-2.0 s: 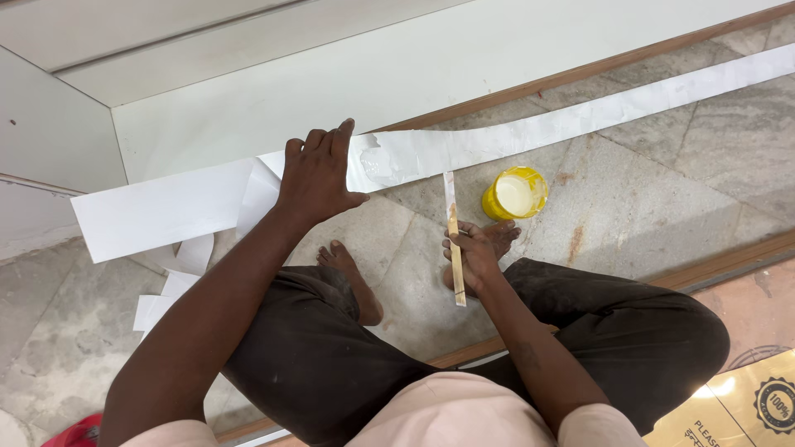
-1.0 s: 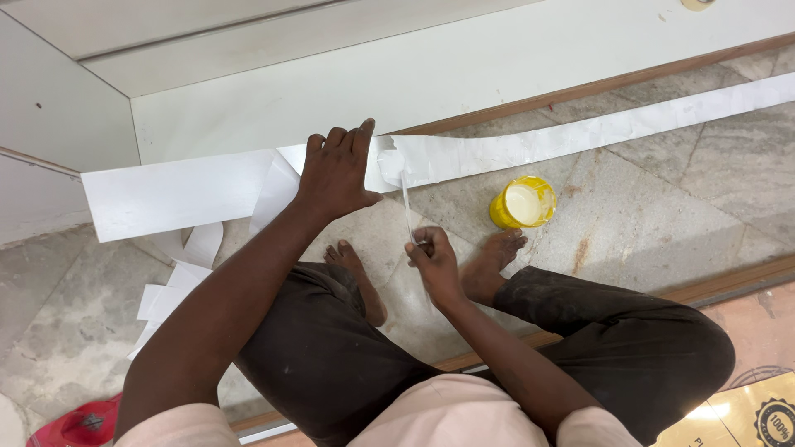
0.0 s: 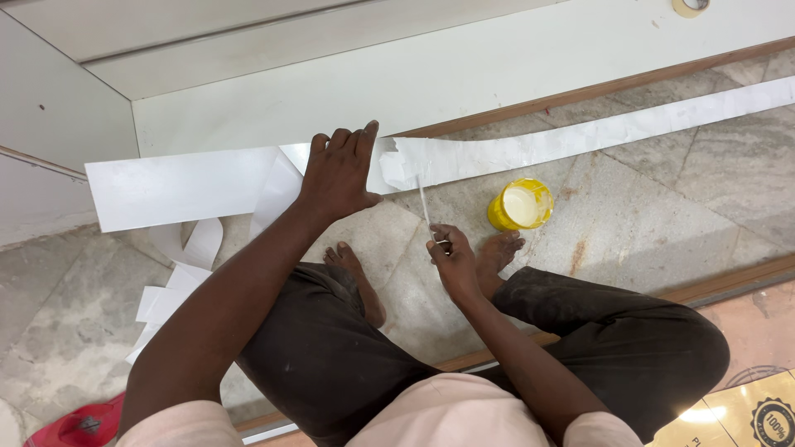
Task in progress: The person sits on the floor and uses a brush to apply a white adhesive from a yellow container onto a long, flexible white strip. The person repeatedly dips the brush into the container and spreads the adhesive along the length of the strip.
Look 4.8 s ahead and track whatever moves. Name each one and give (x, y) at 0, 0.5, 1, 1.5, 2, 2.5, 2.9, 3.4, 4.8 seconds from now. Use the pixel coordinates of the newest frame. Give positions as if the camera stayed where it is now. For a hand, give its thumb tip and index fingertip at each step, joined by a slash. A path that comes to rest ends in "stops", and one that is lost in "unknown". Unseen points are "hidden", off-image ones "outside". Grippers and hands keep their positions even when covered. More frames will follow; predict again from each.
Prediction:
long flexible laminate strip: (447, 160) (447, 162) (444, 160) (444, 161) (445, 161) (421, 160) (417, 166) (412, 169) (399, 170)
flat wooden glue stick: (431, 233) (421, 224) (406, 200) (410, 204) (477, 210) (441, 132) (399, 109) (388, 106) (381, 117)
wide white protective film: (276, 196) (275, 196) (272, 198) (277, 200) (279, 201) (259, 225) (224, 262) (214, 278) (172, 259)
left hand: (374, 202)/(368, 125) (375, 203)/(371, 124) (371, 201)/(381, 121) (384, 199)/(386, 110) (378, 197)/(391, 112) (372, 199)/(395, 121) (378, 170)/(406, 127) (385, 205)/(411, 129) (168, 237)/(152, 242)
right hand: (429, 245)/(433, 230) (420, 234)/(424, 218) (402, 210)/(406, 194) (404, 213)/(412, 195) (450, 215)/(464, 197) (408, 140)/(417, 111) (383, 118)/(370, 107) (370, 127)/(363, 114) (364, 146)/(365, 130)

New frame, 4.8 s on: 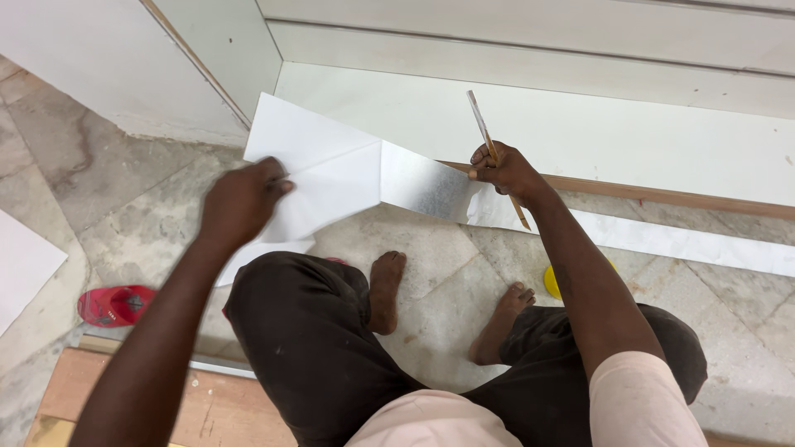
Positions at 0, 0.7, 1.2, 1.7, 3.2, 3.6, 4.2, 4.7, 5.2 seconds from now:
long flexible laminate strip: (491, 211) (464, 209) (459, 203) (464, 186) (505, 189) (486, 181) (485, 164) (493, 170) (495, 178)
flat wooden glue stick: (496, 159) (469, 161) (469, 152) (479, 137) (523, 132) (507, 136) (504, 121) (514, 123) (507, 149)
wide white protective film: (298, 199) outside outside (16, 264) stops
bunch of narrow white film strips: (261, 223) (261, 223) (261, 223) (231, 250) (72, 219) stops
left hand: (291, 184)/(279, 182) outside (75, 206)/(39, 184) (259, 244)/(250, 243) (362, 170)/(352, 173) (371, 179)/(361, 175) (376, 170)/(371, 171) (319, 163)/(316, 171) (321, 142)/(308, 101)
right hand: (469, 177)/(476, 164) (447, 179)/(452, 168) (446, 169)/(451, 160) (458, 154)/(462, 145) (495, 148)/(503, 137) (479, 154)/(488, 142) (479, 138)/(487, 128) (489, 140)/(496, 129) (482, 162)/(489, 153)

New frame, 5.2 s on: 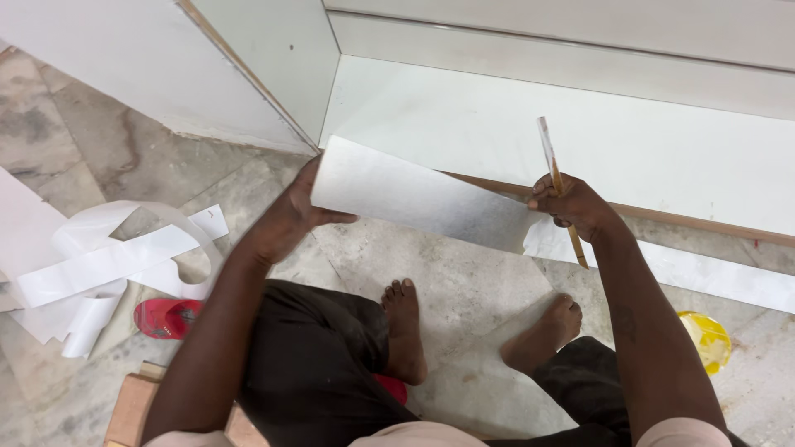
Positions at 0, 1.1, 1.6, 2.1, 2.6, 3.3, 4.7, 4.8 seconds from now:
long flexible laminate strip: (540, 236) (578, 245) (568, 247) (526, 229) (530, 231) (566, 238) (584, 257) (582, 257)
flat wooden glue stick: (560, 191) (736, 262) (735, 402) (752, 383) (736, 393) (613, 326) (584, 344) (582, 342)
yellow adhesive container: (702, 341) (702, 341) (702, 341) (700, 344) (687, 345) (588, 301) (574, 307) (574, 307)
left hand: (336, 213)/(331, 154) (295, 176)/(365, 142) (275, 162)/(332, 131) (252, 150)/(292, 126) (271, 152)/(310, 130) (287, 147)/(334, 114) stops
right hand: (528, 206)/(537, 195) (718, 276)/(720, 273) (713, 378)/(708, 379) (716, 358)/(720, 362) (700, 366)/(699, 366) (595, 312)/(593, 313) (585, 349)/(587, 346) (579, 346)/(587, 343)

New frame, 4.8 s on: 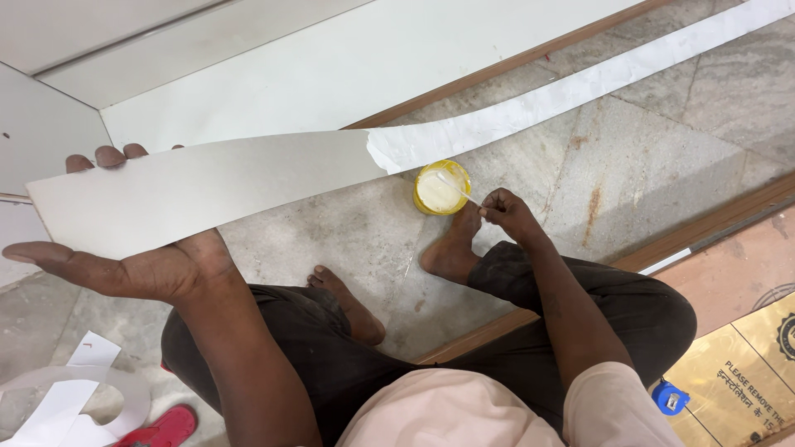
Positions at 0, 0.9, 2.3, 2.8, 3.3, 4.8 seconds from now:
long flexible laminate strip: (404, 147) (403, 149) (374, 162) (375, 159) (374, 162) hidden
flat wooden glue stick: (481, 207) (496, 173) (384, 205) (397, 193) (368, 218) (476, 180)
left hand: (13, 257)/(69, 185) (13, 265)/(73, 193) (74, 268)/(97, 191) (72, 264)/(91, 189) (89, 260)/(103, 186) unknown
right hand: (481, 212)/(485, 205) (491, 173)/(501, 172) (380, 207)/(383, 202) (387, 194)/(396, 184) (363, 224)/(356, 217) (459, 183)/(453, 182)

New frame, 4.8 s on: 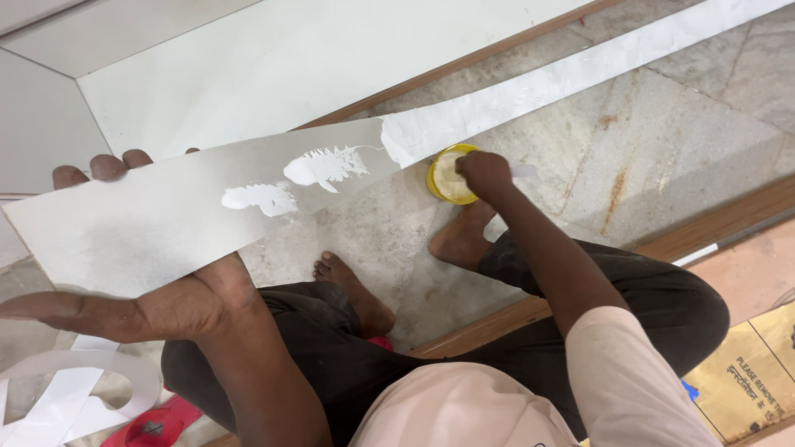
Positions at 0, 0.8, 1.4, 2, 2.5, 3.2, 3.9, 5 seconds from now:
long flexible laminate strip: hidden (415, 170) (415, 176) (404, 185) (372, 217) (389, 200) (426, 175) (442, 177)
flat wooden glue stick: (487, 171) (495, 204) (505, 206) (475, 180) (318, 242) (393, 229) (503, 206) (462, 197)
right hand: (469, 174)/(463, 172) (503, 202)/(496, 203) (499, 204)/(504, 196) (467, 186)/(481, 177) (314, 254)/(316, 241) (388, 223)/(390, 215) (501, 192)/(497, 192) (459, 193)/(457, 186)

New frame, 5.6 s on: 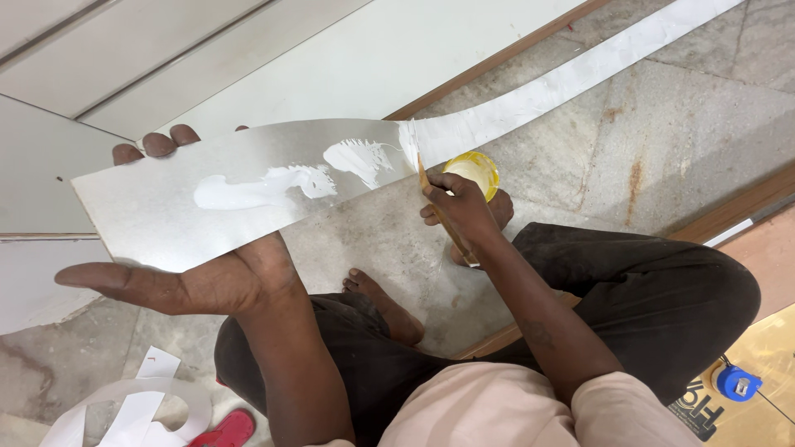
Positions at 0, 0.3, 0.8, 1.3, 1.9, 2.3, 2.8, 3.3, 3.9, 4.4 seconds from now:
flat wooden glue stick: (432, 199) (415, 210) (444, 199) (446, 182) (452, 167) (448, 199) (459, 217) (454, 196) (405, 226) (446, 182)
left hand: (80, 295)/(133, 188) (82, 293)/(137, 187) (79, 288)/(143, 189) (75, 289)/(137, 192) (77, 285)/(140, 188) (75, 277)/(137, 186) (71, 278)/(134, 180) (83, 277)/(122, 187) (86, 272)/(123, 164) (89, 273)/(151, 172)
right hand: (428, 188)/(428, 182) (405, 219)/(406, 197) (442, 202)/(440, 191) (449, 192)/(447, 181) (455, 171)/(447, 158) (447, 209)/(438, 192) (459, 227)/(458, 204) (455, 197)/(454, 186) (399, 235)/(390, 205) (447, 182)/(440, 172)

